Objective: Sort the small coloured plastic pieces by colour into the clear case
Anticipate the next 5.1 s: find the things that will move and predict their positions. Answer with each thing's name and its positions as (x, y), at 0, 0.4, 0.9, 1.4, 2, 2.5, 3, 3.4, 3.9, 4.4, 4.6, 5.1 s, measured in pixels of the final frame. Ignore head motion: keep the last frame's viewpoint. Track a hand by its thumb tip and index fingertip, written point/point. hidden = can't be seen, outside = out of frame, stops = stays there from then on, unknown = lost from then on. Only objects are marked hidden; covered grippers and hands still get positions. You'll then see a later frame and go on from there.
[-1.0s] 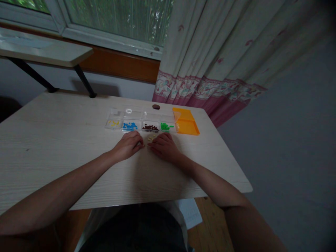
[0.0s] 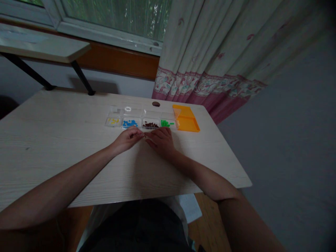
small cream plastic piece: (144, 136) (145, 137) (165, 124) (181, 122) (181, 125) hidden hidden hidden hidden hidden hidden hidden
small cream plastic piece: hidden hidden hidden hidden hidden hidden hidden hidden (146, 142) (146, 141) (145, 138) (145, 134)
left hand: (143, 135)/(142, 139) (144, 137)/(143, 139) (143, 135)/(144, 138) (142, 136)/(144, 139) (142, 137)/(144, 139) (144, 141)/(148, 133) (144, 145)/(150, 138) (145, 144)/(147, 139) (145, 142)/(146, 138) (145, 141)/(145, 140) (144, 138)/(143, 139) (145, 132)/(142, 139)
right hand: (146, 141)/(144, 135) (149, 139)/(146, 138) (167, 126)/(164, 125) (184, 121)/(183, 122) (183, 123)/(181, 124) (180, 119)/(178, 120) (167, 126)/(167, 127) (167, 127)/(165, 128) (165, 127)/(164, 128) (163, 129)/(162, 130) (158, 132)/(157, 133) (147, 138)/(145, 136)

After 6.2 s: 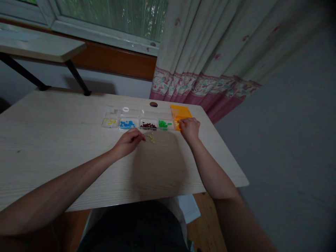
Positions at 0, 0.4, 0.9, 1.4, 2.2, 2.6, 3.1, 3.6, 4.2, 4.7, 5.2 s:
small cream plastic piece: hidden hidden hidden hidden (146, 141) (144, 140) (145, 135) (145, 136) (145, 136) (177, 119) (178, 124)
left hand: (143, 136)/(145, 140) (143, 136)/(145, 141) (143, 136)/(145, 141) (144, 143)/(145, 139) (145, 142)/(145, 139) (144, 141)/(143, 141) (144, 135)/(142, 139) stops
right hand: (181, 121)/(180, 122) (181, 122)/(181, 123) (182, 121)/(181, 123) (175, 121)/(173, 122) (149, 140)/(148, 141) (149, 137)/(149, 139) (148, 139)/(145, 135) (147, 140)/(145, 139) (147, 141)/(145, 139) (177, 121)/(175, 121) (180, 121)/(179, 122)

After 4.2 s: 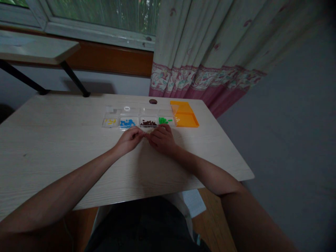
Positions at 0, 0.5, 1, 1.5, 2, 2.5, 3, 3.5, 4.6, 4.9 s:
small cream plastic piece: (145, 134) (177, 115) (179, 120) (180, 120) hidden hidden hidden hidden hidden hidden
small cream plastic piece: hidden hidden hidden hidden hidden (147, 141) (145, 133) (145, 134) hidden hidden
left hand: (145, 133)/(142, 139) (143, 133)/(144, 137) (143, 134)/(144, 137) (143, 134)/(144, 137) (146, 141)/(148, 136) (146, 141)/(145, 140) (144, 134)/(143, 138) (144, 134)/(143, 139) (136, 167)/(135, 157) (146, 149)/(143, 147)
right hand: (148, 139)/(146, 137) (177, 117)/(176, 117) (181, 117)/(180, 118) (182, 117)/(180, 118) (178, 115)/(176, 115) (155, 133)/(153, 132) (148, 140)/(144, 134) (148, 138)/(146, 138) (152, 131)/(152, 130) (153, 131)/(152, 131)

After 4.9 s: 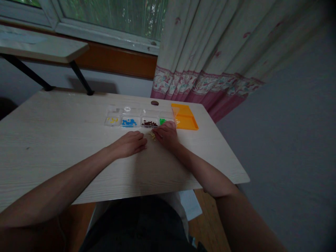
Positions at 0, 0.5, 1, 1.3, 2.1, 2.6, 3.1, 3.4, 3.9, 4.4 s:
small cream plastic piece: hidden (147, 133) (147, 134) (157, 126) (179, 122) hidden hidden hidden hidden hidden
small cream plastic piece: hidden hidden hidden hidden hidden hidden (149, 141) (148, 142) (146, 139) (143, 131)
left hand: (146, 148)/(143, 146) (146, 133)/(145, 138) (146, 134)/(145, 140) (146, 133)/(148, 138) (145, 132)/(149, 137) (147, 143)/(154, 137) (148, 142)/(148, 140) (147, 142)/(145, 140) (146, 139)/(145, 140) (143, 128)/(140, 134)
right hand: (153, 131)/(153, 131) (151, 137)/(148, 134) (151, 139)/(147, 137) (160, 129)/(158, 127) (182, 117)/(181, 120) (160, 128)/(160, 130) (159, 128)/(159, 130) (159, 129)/(160, 131) (159, 130)/(160, 131) (148, 138)/(144, 132)

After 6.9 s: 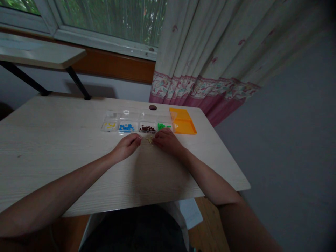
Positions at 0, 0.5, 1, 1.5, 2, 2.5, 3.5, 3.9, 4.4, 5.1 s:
small cream plastic piece: hidden (146, 139) (145, 139) (152, 133) (178, 126) (177, 124) (172, 121) (180, 125) hidden hidden
left hand: (141, 138)/(138, 146) (143, 141)/(145, 138) (143, 141)/(145, 141) (143, 140)/(144, 141) (141, 139)/(142, 140) (141, 139)/(142, 140) (141, 140)/(144, 141) (141, 140)/(145, 142) (142, 144)/(147, 138) (144, 147)/(147, 143)
right hand: (154, 143)/(152, 141) (152, 141)/(150, 139) (147, 142)/(145, 140) (155, 135)/(153, 135) (180, 125)/(179, 126) (179, 122)/(178, 123) (171, 125)/(169, 124) (181, 124)/(181, 126) (167, 128)/(167, 128) (154, 140)/(152, 139)

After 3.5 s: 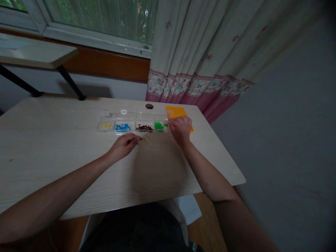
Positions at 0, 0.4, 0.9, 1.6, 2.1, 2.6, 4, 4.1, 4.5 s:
small cream plastic piece: (169, 120) (177, 123) hidden hidden hidden hidden hidden hidden hidden
small cream plastic piece: hidden hidden hidden (143, 144) (143, 145) (141, 140) (175, 120) (176, 123) (177, 124)
left hand: (139, 140)/(142, 140) (139, 140)/(142, 141) (140, 143)/(144, 137) (142, 146)/(144, 142) (142, 145)/(141, 145) (141, 139)/(139, 144) stops
right hand: (168, 123)/(166, 122) (178, 122)/(178, 124) (165, 126)/(164, 127) (152, 139)/(150, 138) (151, 139)/(149, 138) (148, 143)/(145, 139) (176, 120)/(176, 121) (179, 121)/(178, 122) (179, 122)/(179, 123)

